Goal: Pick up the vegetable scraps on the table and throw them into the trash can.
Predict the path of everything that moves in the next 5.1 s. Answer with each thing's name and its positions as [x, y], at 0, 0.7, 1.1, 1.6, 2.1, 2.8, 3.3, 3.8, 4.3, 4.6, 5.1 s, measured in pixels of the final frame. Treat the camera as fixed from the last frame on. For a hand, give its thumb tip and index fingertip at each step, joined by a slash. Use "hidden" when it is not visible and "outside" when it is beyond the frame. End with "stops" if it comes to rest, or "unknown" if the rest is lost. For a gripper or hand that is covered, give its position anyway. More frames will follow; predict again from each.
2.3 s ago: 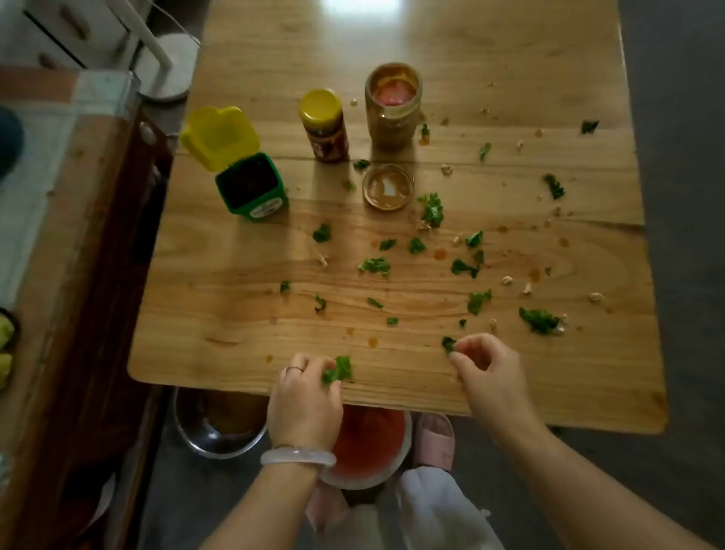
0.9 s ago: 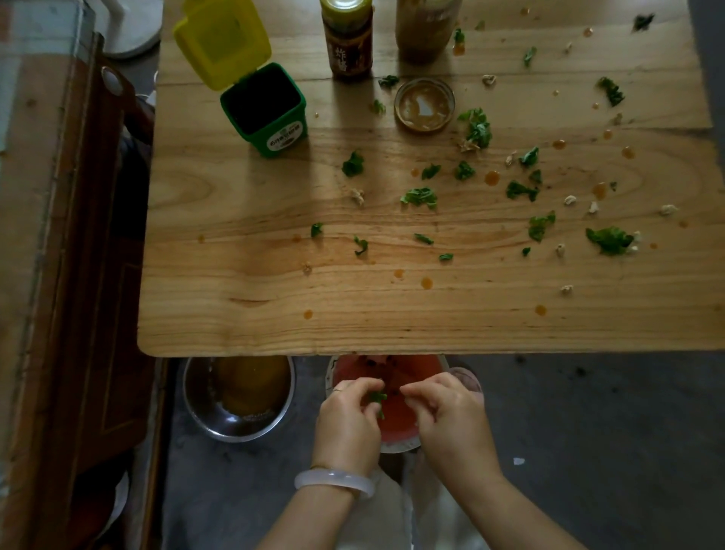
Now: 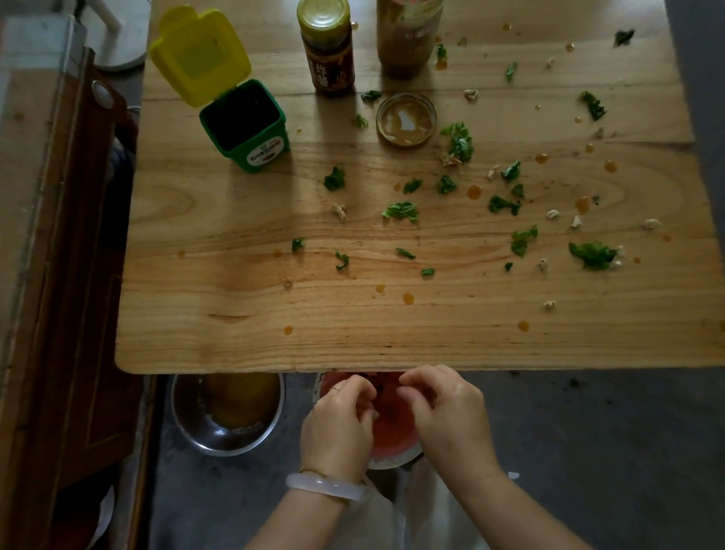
small dark leaf scrap: [297, 244] [297, 244] [297, 244] [299, 249] [298, 269] hidden hidden [350, 359] hidden hidden hidden
left hand: [372, 405]/[379, 394] [353, 255]/[344, 241] [352, 252]/[350, 256] [310, 244]/[300, 239] [303, 270]/[296, 258] [307, 273]/[312, 272] [303, 279]/[306, 275] [347, 358]/[347, 359] [364, 411]/[372, 403] [375, 404]/[370, 405] [376, 399]/[381, 391]
right hand: [403, 386]/[397, 384] [428, 265]/[433, 258] [416, 252]/[418, 252] [397, 244]/[395, 246] [341, 208]/[335, 209] [336, 238]/[335, 239] [342, 227]/[337, 236] [376, 360]/[380, 365] [394, 422]/[386, 419] [393, 429]/[389, 424] [393, 418]/[392, 415]

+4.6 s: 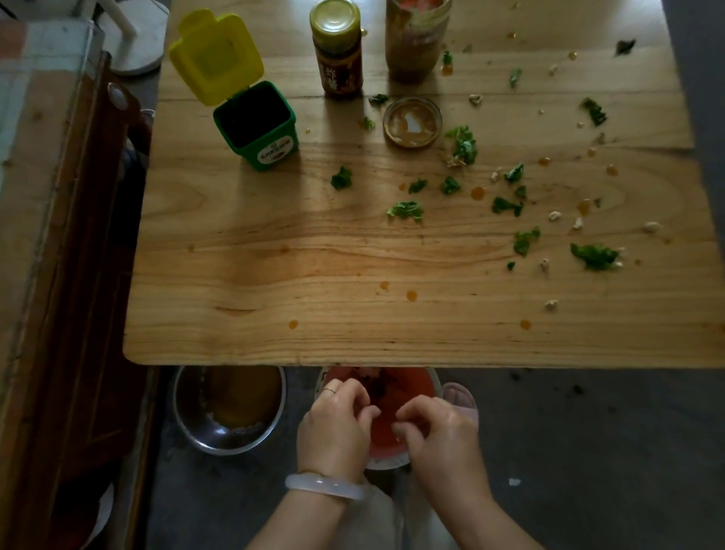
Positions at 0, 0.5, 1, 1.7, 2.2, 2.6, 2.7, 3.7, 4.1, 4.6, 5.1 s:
ragged green leaf scrap: [524, 240] [524, 240] [524, 240] [531, 237] hidden hidden hidden [409, 348] hidden hidden hidden
pale food crumb: [555, 215] [555, 215] [555, 215] [555, 215] [555, 215] [555, 215] [555, 215] [456, 384] hidden hidden hidden
left hand: [377, 399]/[373, 400] [378, 395]/[383, 387] [478, 305]/[479, 296] [525, 243]/[523, 244] [531, 245]/[534, 245] [511, 270]/[518, 268] [502, 271]/[516, 267] [405, 353]/[416, 345] [364, 402]/[375, 385] [365, 410]/[375, 393] [397, 388]/[398, 380]
right hand: [395, 424]/[391, 419] [395, 413]/[394, 411] [537, 305]/[547, 298] [540, 260]/[542, 261] [577, 211]/[577, 211] [572, 212]/[572, 213] [570, 212]/[569, 215] [454, 360]/[454, 363] [416, 402]/[407, 401] [427, 417]/[409, 407] [425, 390]/[415, 375]

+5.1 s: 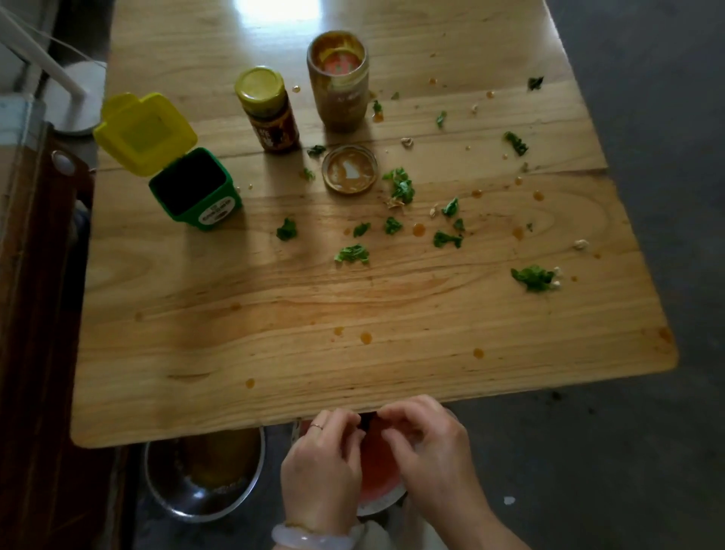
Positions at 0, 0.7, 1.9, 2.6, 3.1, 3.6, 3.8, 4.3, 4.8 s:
large green leaf scrap: [534, 278] [534, 278] [516, 246] [475, 289] [444, 322] [365, 443] hidden hidden hidden
left hand: [362, 434]/[362, 426] [512, 305]/[514, 286] [513, 232]/[514, 233] [529, 217]/[531, 220] [437, 326]/[455, 315] [349, 450]/[369, 436] [354, 459]/[354, 461] [354, 441]/[349, 449] [350, 364]/[351, 349]
right hand: [389, 433]/[376, 419] [562, 285]/[565, 266] [572, 249]/[570, 255] [565, 241]/[564, 244] [473, 315]/[489, 319] [406, 434]/[395, 431] [391, 461]/[384, 455] [374, 445]/[376, 448] [387, 342]/[381, 334]

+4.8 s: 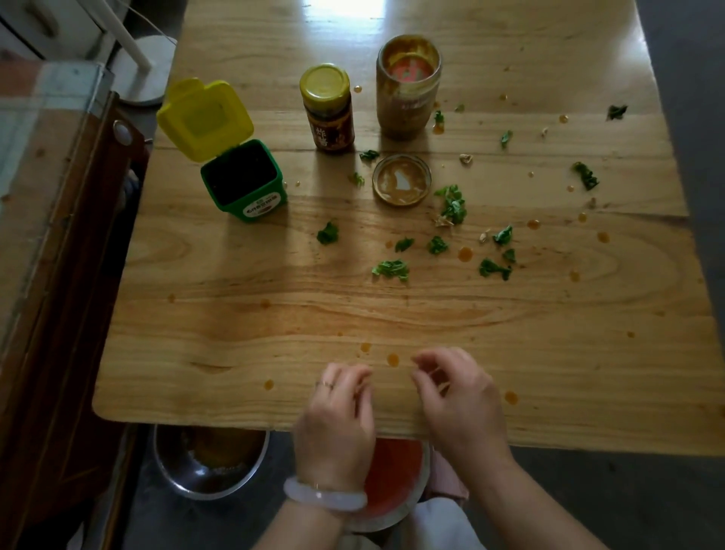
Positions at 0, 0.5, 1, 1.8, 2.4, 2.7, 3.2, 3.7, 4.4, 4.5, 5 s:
frilly light green leaf scrap: [391, 270] [401, 270] [392, 267] [377, 263] [370, 246] [378, 260] [373, 292] [354, 364] hidden hidden hidden
dark green leaf scrap: [327, 234] [327, 234] [332, 231] [368, 266] [369, 272] [371, 266] [363, 294] [346, 367] hidden hidden hidden
crumpled green leaf scrap: [437, 245] [436, 241] hidden hidden hidden [435, 290] hidden hidden hidden hidden hidden
left hand: [371, 386]/[375, 371] [401, 260]/[398, 253] [340, 241]/[337, 239] [367, 259]/[376, 244] [368, 268]/[375, 248] [374, 260]/[378, 255] [369, 289]/[370, 280] [355, 377]/[359, 373] [342, 492]/[350, 470] [343, 488]/[347, 484] [376, 446]/[385, 426]
right hand: [414, 370]/[408, 361] [432, 239]/[438, 230] [405, 234]/[406, 230] [430, 229]/[433, 223] [429, 280]/[424, 271] [426, 283]/[420, 277] [411, 267]/[401, 266] [403, 385]/[401, 387] [390, 475]/[372, 468] [391, 478]/[372, 477] [404, 445]/[389, 443]

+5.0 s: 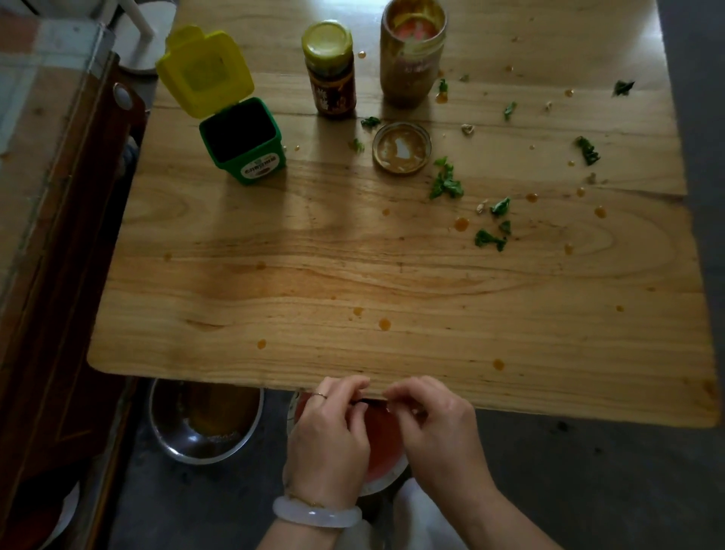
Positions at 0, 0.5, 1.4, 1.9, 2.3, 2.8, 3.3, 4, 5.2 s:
large frilly leaf scrap: [445, 180] [445, 180] [445, 180] [453, 182] [449, 212] [413, 303] [339, 442] hidden hidden
forked dark leaf scrap: [489, 239] [489, 239] [499, 212] hidden hidden hidden hidden hidden hidden
pointed green leaf scrap: [500, 208] [500, 208] [497, 210] [482, 203] [477, 225] [422, 300] [366, 439] hidden hidden
left hand: [367, 400]/[376, 380] [472, 245]/[476, 230] [495, 193]/[490, 192] [457, 192]/[456, 194] [445, 234]/[448, 222] [417, 330]/[419, 316] [358, 458]/[346, 438] [325, 438]/[332, 425] [371, 144]/[369, 134]
right hand: [395, 401]/[380, 397] [512, 242]/[511, 235] [507, 204]/[505, 199] [490, 201]/[494, 199] [485, 224]/[483, 219] [422, 302]/[417, 296] [377, 437]/[361, 428] [364, 433]/[351, 431] [455, 171]/[450, 163]

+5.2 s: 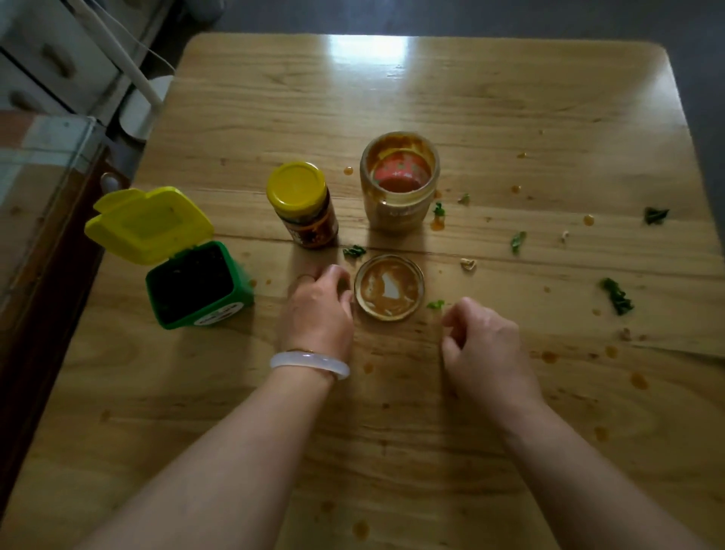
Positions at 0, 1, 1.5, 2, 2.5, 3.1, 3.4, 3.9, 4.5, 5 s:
small dark leaf scrap: [355, 251] [347, 296] [343, 321] [391, 346] [394, 388] [399, 445] [401, 477] outside hidden hidden
tiny bright green leaf bit: [435, 304] [435, 304] [437, 304] [481, 308] [526, 311] [526, 350] [453, 463] outside hidden hidden
left hand: [347, 285]/[346, 270] [344, 264]/[349, 262] [339, 314]/[342, 315] [394, 345]/[399, 337] [459, 257]/[463, 243] [471, 337]/[478, 343] [401, 480]/[410, 491] outside outside outside
right hand: [446, 328]/[439, 320] [445, 311]/[441, 286] [432, 302]/[431, 280] [457, 323]/[456, 326] [524, 313]/[525, 306] [524, 349]/[527, 350] [451, 460]/[453, 459] outside outside outside

